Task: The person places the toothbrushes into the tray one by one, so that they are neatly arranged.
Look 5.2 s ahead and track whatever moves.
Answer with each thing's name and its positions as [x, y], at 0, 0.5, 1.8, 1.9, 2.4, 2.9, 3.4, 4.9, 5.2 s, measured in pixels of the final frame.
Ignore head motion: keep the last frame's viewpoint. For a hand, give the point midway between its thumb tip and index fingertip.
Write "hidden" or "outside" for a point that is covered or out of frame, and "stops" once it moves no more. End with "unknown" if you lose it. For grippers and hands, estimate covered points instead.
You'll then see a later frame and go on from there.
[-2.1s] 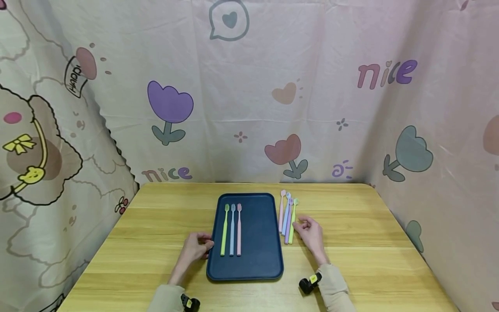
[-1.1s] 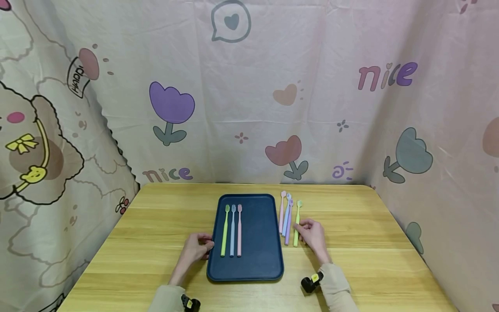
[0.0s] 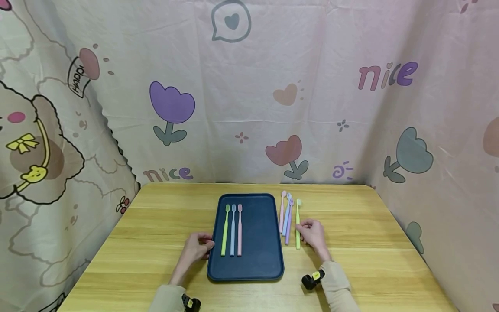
lime green toothbrush: [298, 224] [299, 222] [273, 224] [270, 225] [259, 228] [254, 229] [250, 228] [246, 230] [246, 230]
right hand: [293, 229] [294, 228] [267, 230] [263, 231] [251, 235] [247, 235] [242, 235] stops

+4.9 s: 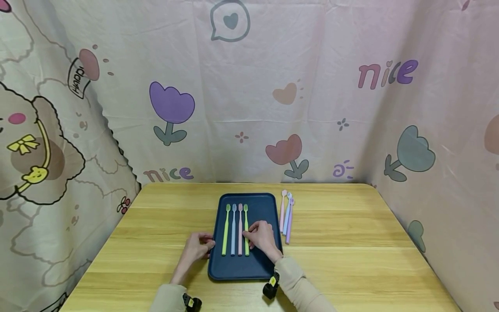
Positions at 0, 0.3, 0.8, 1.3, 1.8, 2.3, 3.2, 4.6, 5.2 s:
right hand: [239, 235] [239, 235] [240, 235] [240, 235] [240, 236] [241, 234] [289, 221] stops

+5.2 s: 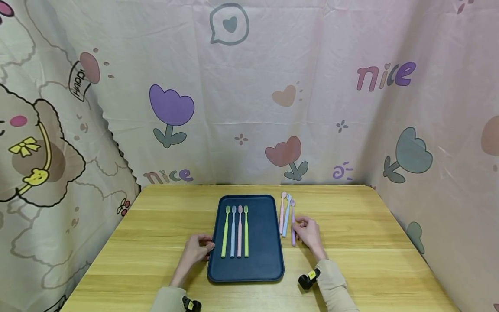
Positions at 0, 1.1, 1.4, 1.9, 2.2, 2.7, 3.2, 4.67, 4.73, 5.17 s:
purple toothbrush: [293, 223] [294, 222] [296, 222] [296, 221] [296, 220] [287, 218] [275, 222] [254, 231] stops
right hand: [289, 226] [290, 227] [292, 227] [292, 226] [291, 226] [282, 224] [269, 228] [247, 237] stops

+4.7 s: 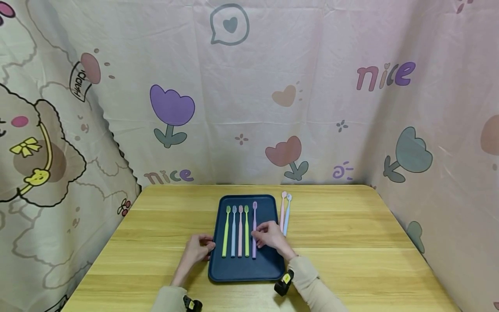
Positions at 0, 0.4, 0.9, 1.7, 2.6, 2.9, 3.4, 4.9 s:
right hand: [247, 236] [247, 236] [247, 235] [247, 235] [247, 237] [249, 235] [288, 220] [288, 221]

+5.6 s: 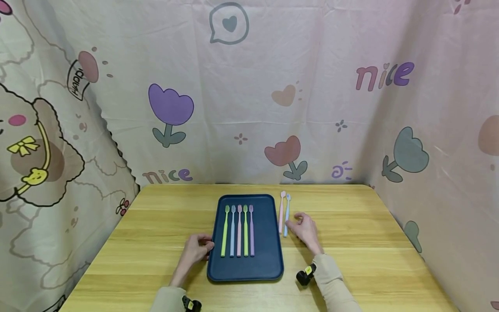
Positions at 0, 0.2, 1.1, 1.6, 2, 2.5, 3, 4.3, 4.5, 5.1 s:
light blue toothbrush: [287, 216] [292, 217] [293, 217] [294, 217] [294, 216] [294, 216] [288, 217] [265, 224] [263, 225] [260, 228]
right hand: [287, 221] [288, 223] [287, 225] [288, 225] [289, 224] [288, 224] [282, 227] [259, 234] [257, 234] [255, 237]

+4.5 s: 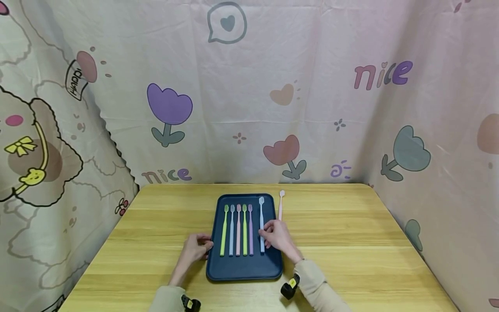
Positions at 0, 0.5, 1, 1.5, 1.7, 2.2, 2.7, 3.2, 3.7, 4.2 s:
right hand: [256, 234] [254, 236] [254, 237] [254, 237] [253, 237] [254, 237] [254, 237] [254, 237] [276, 216] [278, 217]

